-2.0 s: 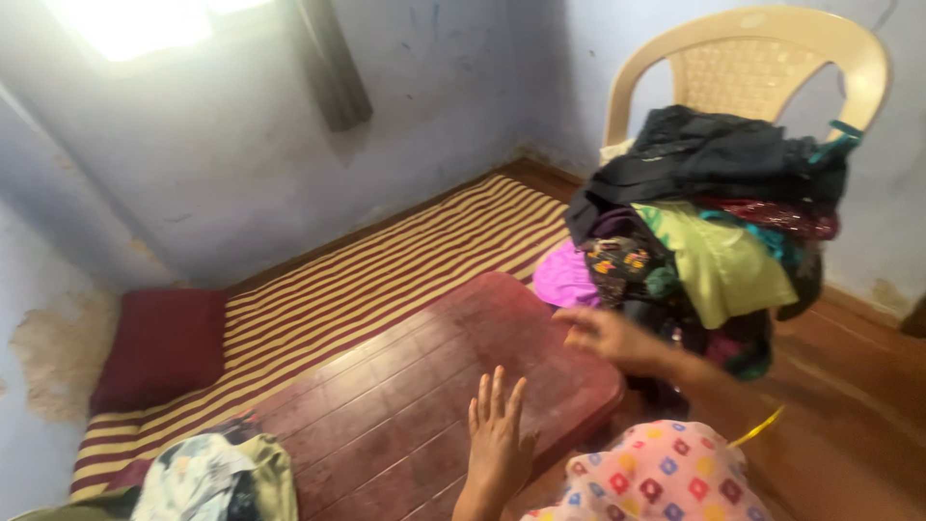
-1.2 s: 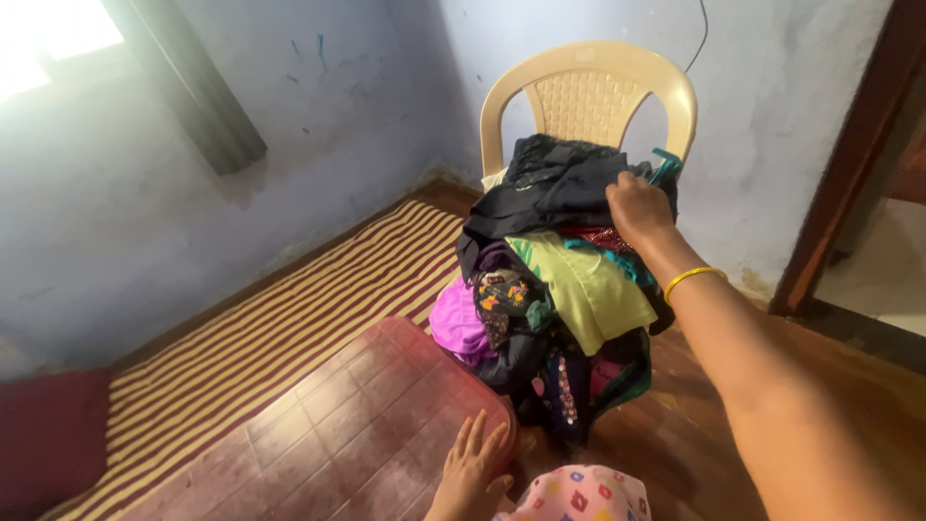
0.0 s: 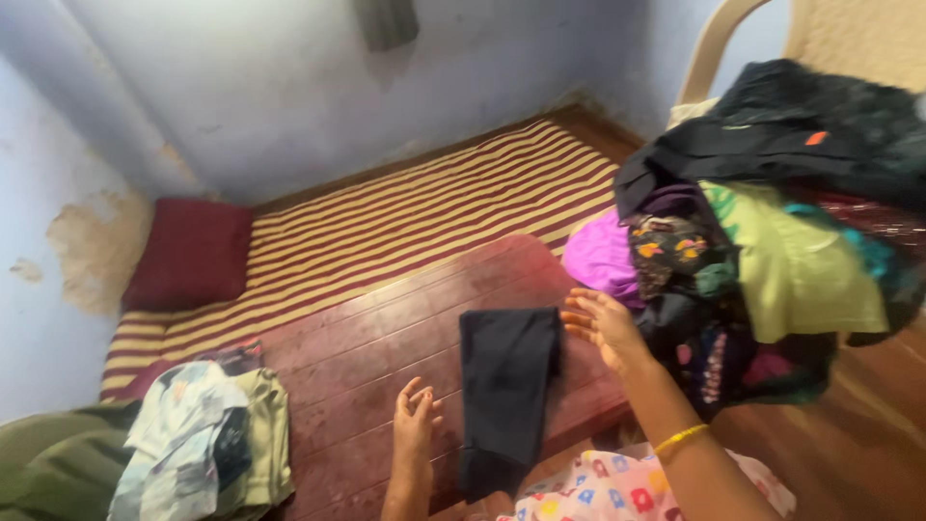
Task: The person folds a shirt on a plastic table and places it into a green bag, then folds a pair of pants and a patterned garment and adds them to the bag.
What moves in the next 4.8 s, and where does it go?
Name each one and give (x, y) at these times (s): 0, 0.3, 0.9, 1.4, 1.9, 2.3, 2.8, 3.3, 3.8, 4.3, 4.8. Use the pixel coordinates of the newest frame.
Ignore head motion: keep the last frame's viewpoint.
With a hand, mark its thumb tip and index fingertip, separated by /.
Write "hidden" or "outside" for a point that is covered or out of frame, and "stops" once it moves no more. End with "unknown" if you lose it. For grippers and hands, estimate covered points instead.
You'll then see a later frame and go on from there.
dark navy jogger pants: (508, 388) (501, 401) (509, 394) (474, 401) (478, 402) (463, 403) (461, 373) (381, 299) (306, 256) (287, 347) (383, 336)
left hand: (430, 399)/(422, 385) (459, 452)/(455, 449) (488, 456)/(478, 461) (308, 427)/(307, 421) (427, 442)/(405, 397) (450, 446)/(434, 400) (431, 437)/(400, 387) (373, 408)/(338, 377) (387, 421)/(370, 388) (377, 411)/(330, 398) (340, 439)/(339, 422)
right hand: (581, 302)/(575, 296) (545, 347)/(541, 342) (543, 348)/(559, 350) (536, 360)/(542, 361) (524, 377)/(529, 365) (499, 361)/(499, 354) (460, 271)/(463, 263) (364, 84)/(330, 76) (280, 129)/(240, 90) (208, 185)/(178, 172) (391, 204)/(369, 197)

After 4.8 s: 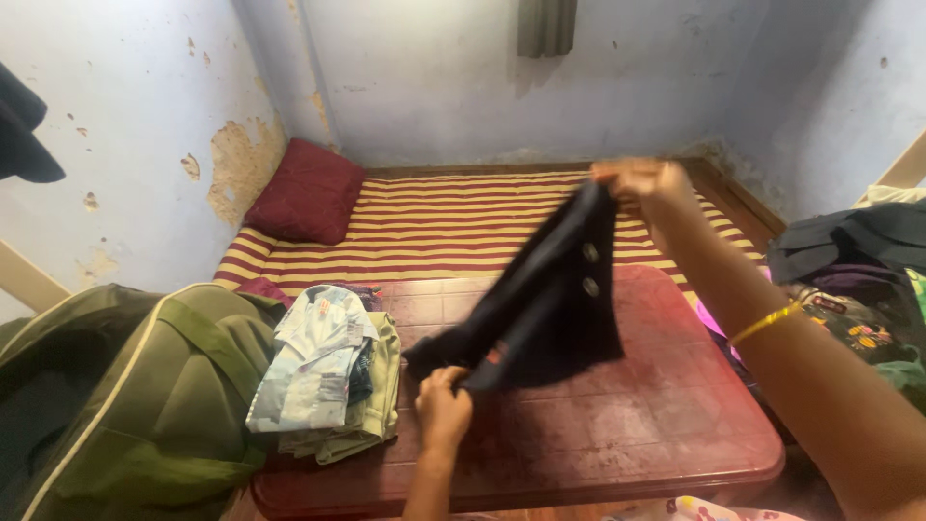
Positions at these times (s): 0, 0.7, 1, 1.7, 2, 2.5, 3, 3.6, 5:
dark navy jogger pants: (547, 307) (546, 341) (546, 341) (567, 345) (568, 333) (609, 371) (570, 317) (560, 320) (599, 335)
left hand: (462, 387)/(464, 371) (486, 417)/(484, 384) (486, 406)/(485, 377) (482, 395)/(496, 338) (486, 357)/(497, 335) (509, 431)/(530, 411) (472, 355)/(459, 325) (503, 382)/(502, 344) (526, 388)/(530, 349)
right hand: (620, 185)/(599, 173) (635, 371)/(639, 344) (634, 360)/(648, 347) (654, 363)/(652, 337) (654, 360)/(642, 342) (718, 328)/(708, 328) (662, 324)/(673, 292) (635, 357)/(642, 351) (588, 392)/(572, 367)

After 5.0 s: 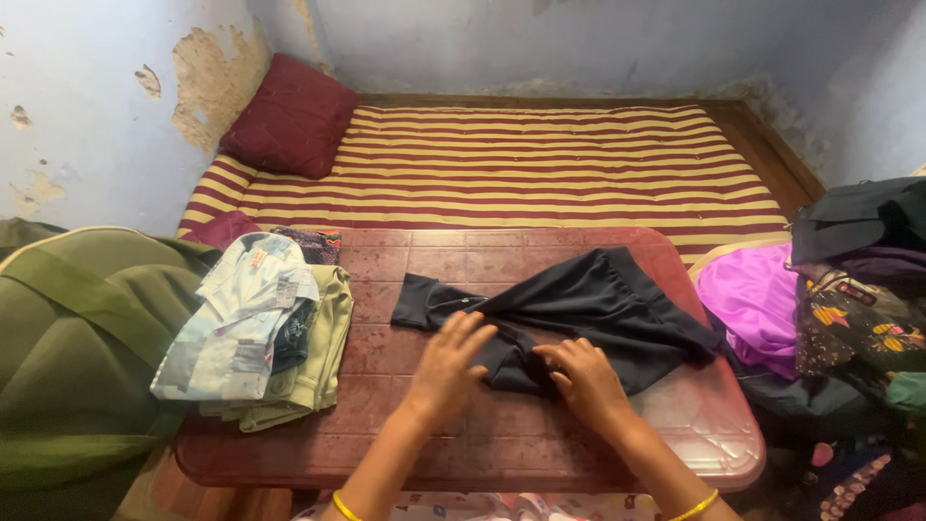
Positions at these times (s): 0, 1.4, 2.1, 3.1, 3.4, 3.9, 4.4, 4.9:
dark navy jogger pants: (572, 318) (564, 333) (572, 353) (557, 348) (555, 349) (546, 353) (550, 350) (554, 352)
left hand: (483, 369)/(491, 327) (429, 373)/(433, 354) (439, 350)/(444, 313) (395, 251)/(395, 230) (457, 322)/(444, 306) (457, 372)/(446, 336) (450, 363)/(455, 325) (476, 366)/(472, 331)
right hand: (552, 379)/(538, 350) (655, 366)/(691, 356) (689, 350)/(706, 324) (667, 353)/(678, 330) (676, 330)/(673, 310) (651, 321)/(678, 310) (661, 307)/(682, 282) (611, 329)/(626, 295)

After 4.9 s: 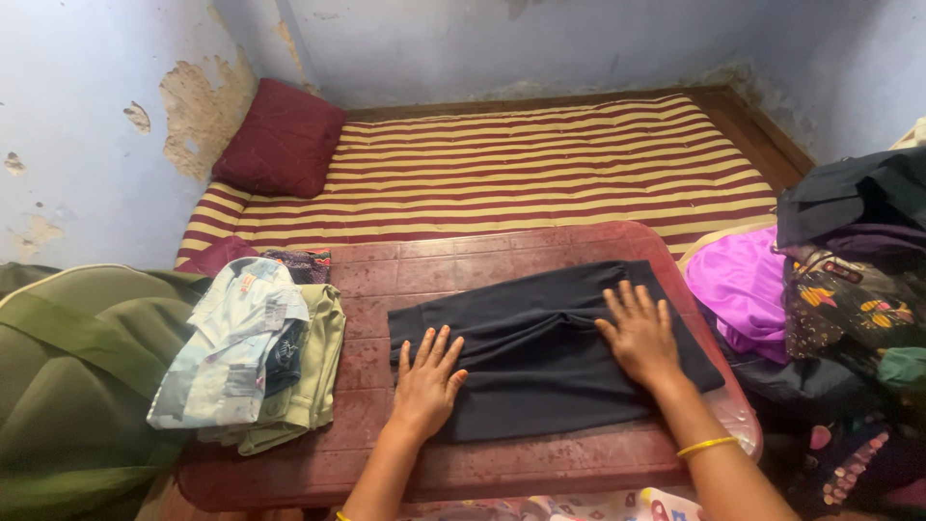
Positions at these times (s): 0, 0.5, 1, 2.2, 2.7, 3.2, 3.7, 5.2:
dark navy jogger pants: (543, 352) (545, 348) (542, 351) (538, 346) (549, 345) (547, 323) (545, 336) (529, 364)
left hand: (464, 373)/(458, 338) (406, 418)/(436, 363) (423, 448)/(441, 394) (405, 416)/(406, 401) (395, 362)/(395, 354) (399, 306)/(382, 277) (407, 347)/(404, 322) (410, 354)/(394, 327)
right hand: (596, 324)/(609, 290) (687, 336)/(705, 334) (680, 369)/(718, 385) (690, 344)/(677, 332) (734, 340)/(719, 333) (681, 292)/(683, 286) (662, 321)/(679, 296) (627, 339)/(655, 310)

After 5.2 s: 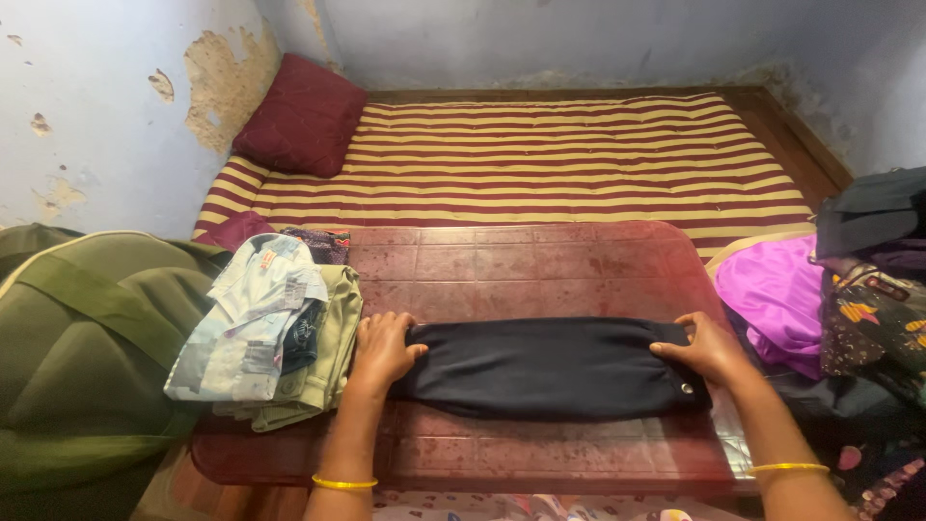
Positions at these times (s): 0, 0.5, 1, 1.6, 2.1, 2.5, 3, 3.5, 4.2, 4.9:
dark navy jogger pants: (547, 368) (552, 342) (566, 324) (567, 341) (562, 340) (562, 337) (563, 342) (570, 347) (570, 347) (564, 355)
left hand: (425, 349)/(410, 321) (417, 328)/(410, 313) (419, 331)/(433, 320) (420, 338)/(418, 327) (416, 339)/(402, 340) (405, 315)/(401, 316) (412, 327)/(395, 306) (517, 364)/(506, 325) (435, 412)/(428, 356) (416, 383)/(428, 369)
right hand: (652, 349)/(683, 320) (673, 328)/(678, 306) (719, 321)/(700, 311) (733, 331)/(733, 317) (698, 328)/(723, 328) (724, 322)/(733, 321) (706, 317)/(718, 309) (610, 348)/(616, 306) (603, 363)/(604, 328) (495, 414)/(488, 371)

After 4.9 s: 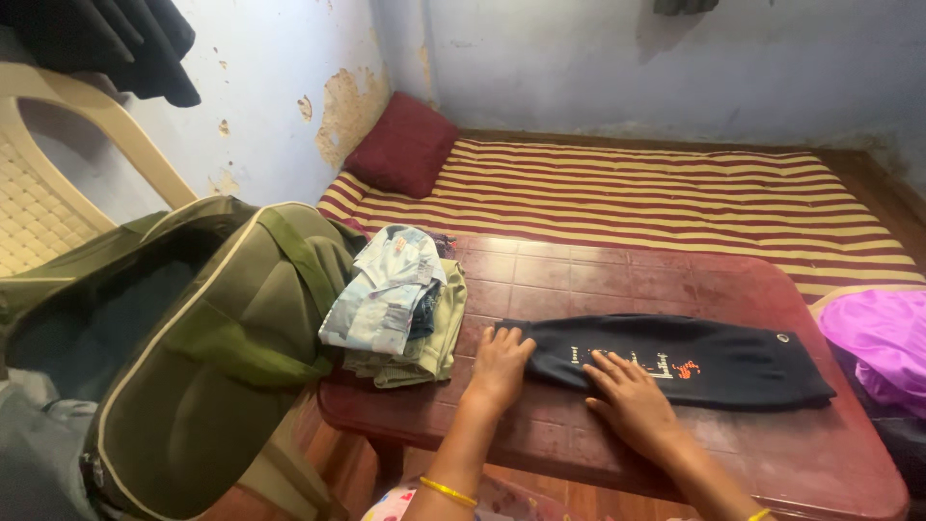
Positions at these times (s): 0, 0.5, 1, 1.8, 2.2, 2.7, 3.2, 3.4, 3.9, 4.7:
dark navy jogger pants: (658, 360) (664, 358) (681, 379) (674, 394) (670, 397) (665, 384) (659, 384) (662, 388) (666, 383) (650, 397)
left hand: (516, 364)/(528, 352) (514, 363)/(527, 354) (520, 321)/(528, 307) (614, 355)/(614, 351) (620, 372)/(616, 345) (619, 348)/(624, 327) (619, 442)/(625, 439) (641, 420)/(625, 416) (642, 410)/(621, 358) (638, 413)/(618, 365)
right hand: (590, 402)/(586, 362) (553, 394)/(552, 358) (547, 378)/(554, 372) (694, 369)/(700, 350) (689, 388)/(694, 372) (682, 389)/(692, 361) (683, 392)/(686, 354) (688, 392)/(695, 356) (634, 411)/(629, 363) (715, 382)/(749, 368)

